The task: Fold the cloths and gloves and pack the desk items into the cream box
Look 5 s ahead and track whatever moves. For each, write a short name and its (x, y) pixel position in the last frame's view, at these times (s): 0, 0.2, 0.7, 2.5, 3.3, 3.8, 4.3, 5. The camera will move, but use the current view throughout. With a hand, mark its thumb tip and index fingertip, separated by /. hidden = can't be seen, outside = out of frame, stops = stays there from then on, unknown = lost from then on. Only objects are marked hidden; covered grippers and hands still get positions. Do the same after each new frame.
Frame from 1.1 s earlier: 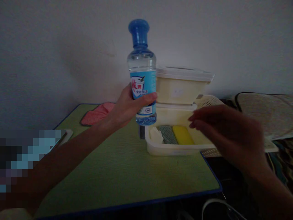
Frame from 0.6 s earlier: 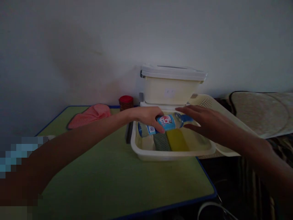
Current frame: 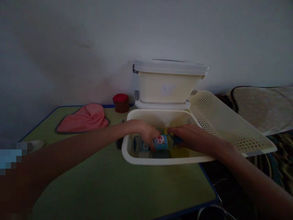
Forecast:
white lid with gray handle: (171, 64) (171, 64) (171, 64) (171, 64) (171, 64) (171, 61) (172, 50) (181, 118)
left hand: (152, 151)/(154, 147) (144, 151)/(154, 140) (146, 146)/(146, 140) (154, 154)/(150, 145) (137, 72)/(133, 57) (140, 68)/(139, 59) (138, 64)/(135, 48) (120, 167)/(108, 133)
right hand: (178, 143)/(169, 136) (179, 142)/(170, 135) (181, 135)/(173, 133) (179, 144)/(172, 139) (221, 66)/(214, 64) (205, 67)/(203, 67) (207, 61)/(215, 51) (229, 156)/(269, 141)

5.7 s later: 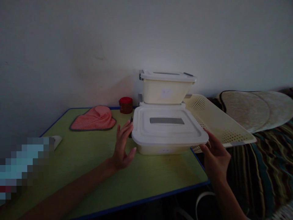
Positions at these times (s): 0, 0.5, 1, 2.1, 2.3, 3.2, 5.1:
cream storage box: (166, 92) (166, 92) (166, 92) (166, 92) (166, 92) (166, 92) (177, 124)
white lid with gray handle: (168, 75) (168, 75) (168, 75) (168, 75) (168, 75) (168, 75) (182, 94)
left hand: (135, 146)/(134, 126) (129, 130)/(127, 117) (139, 125)/(127, 107) (141, 126)/(127, 106) (141, 126)/(130, 106) (151, 100)/(148, 90) (151, 135)/(144, 115)
right hand: (198, 141)/(207, 130) (211, 135)/(207, 127) (195, 130)/(202, 122) (196, 131)/(197, 122) (196, 130)/(195, 122) (181, 101)/(181, 95) unknown

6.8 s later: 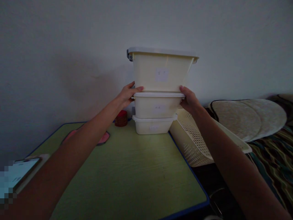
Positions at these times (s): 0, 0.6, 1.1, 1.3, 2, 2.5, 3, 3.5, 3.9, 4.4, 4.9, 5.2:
cream storage box: (162, 73) (160, 74) (162, 73) (167, 61) (168, 139) (158, 162) (153, 165) stops
white lid with gray handle: (163, 52) (162, 54) (163, 53) (169, 36) (174, 105) (160, 134) (156, 137) stops
left hand: (144, 88)/(143, 83) (144, 88)/(143, 85) (145, 86)/(144, 78) (147, 80)/(146, 68) (141, 142)/(135, 123) (137, 166)/(133, 145) (122, 145)/(123, 137) (133, 134)/(132, 121) (130, 133)/(130, 120) (127, 134)/(131, 120) (122, 136)/(127, 122) (116, 149)/(127, 123)
right hand: (180, 86)/(177, 88) (177, 86)/(176, 89) (178, 85)/(178, 88) (185, 79)/(183, 78) (186, 145)/(192, 140) (177, 171)/(178, 161) (186, 154)/(182, 147) (181, 139)/(180, 125) (188, 134)/(181, 129) (179, 137)/(178, 126) (185, 135)/(184, 129) (191, 163)/(191, 144)

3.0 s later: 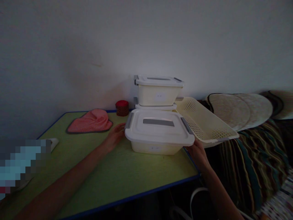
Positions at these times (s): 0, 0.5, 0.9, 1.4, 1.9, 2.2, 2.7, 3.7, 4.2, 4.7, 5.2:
cream storage box: (156, 147) (156, 147) (156, 147) (156, 147) (156, 147) (156, 147) (156, 147) (156, 147) (156, 147) (156, 147) (155, 132)
white lid with gray handle: (158, 125) (158, 125) (158, 125) (158, 125) (158, 125) (157, 125) (162, 116) (159, 77) stops
left hand: (127, 130)/(127, 124) (138, 120)/(136, 109) (134, 120)/(133, 109) (132, 120)/(134, 109) (127, 122)/(130, 110) (123, 132)/(131, 111) (123, 124)/(130, 95) (138, 75)/(140, 76) (138, 76)/(137, 74) (138, 83)/(134, 77) (128, 133)/(129, 123)
right hand: (183, 138)/(180, 133) (180, 125)/(180, 114) (187, 121)/(180, 117) (178, 124)/(178, 115) (184, 122)/(183, 117) (188, 144)/(189, 129) (197, 139)/(200, 123) (180, 80)/(179, 83) (180, 79)/(179, 82) (186, 83)/(183, 86) (190, 124)/(187, 121)

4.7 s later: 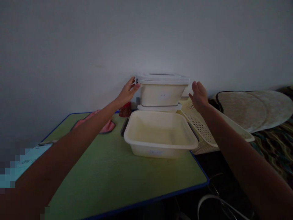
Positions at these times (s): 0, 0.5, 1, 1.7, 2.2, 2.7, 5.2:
cream storage box: (159, 136) (159, 134) (159, 136) (156, 135) (154, 132) (154, 132) (161, 140)
left hand: (140, 83)/(136, 76) (130, 135)/(132, 125) (133, 152)/(137, 136) (125, 140)/(134, 127) (123, 135)/(133, 131) (122, 134)/(133, 131) (107, 129)/(105, 125)
right hand: (193, 81)/(189, 85) (197, 126)/(194, 123) unknown

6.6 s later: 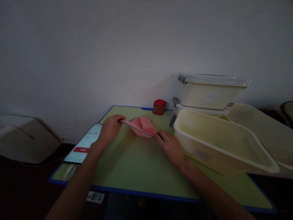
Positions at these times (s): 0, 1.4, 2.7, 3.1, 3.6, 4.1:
pink cloth with gray trim: (141, 126) (143, 147) (139, 152) (141, 153) (144, 153) (147, 151)
left hand: (121, 121)/(126, 119) (116, 115)/(119, 115) (122, 163)/(126, 161) (117, 169)/(126, 167) (120, 168)/(124, 163) (120, 160)/(123, 159)
right hand: (161, 138)/(153, 135) (174, 110)/(169, 113) (161, 169)/(157, 168) (170, 170)/(161, 172) (174, 166)/(166, 167) (174, 161)/(173, 162)

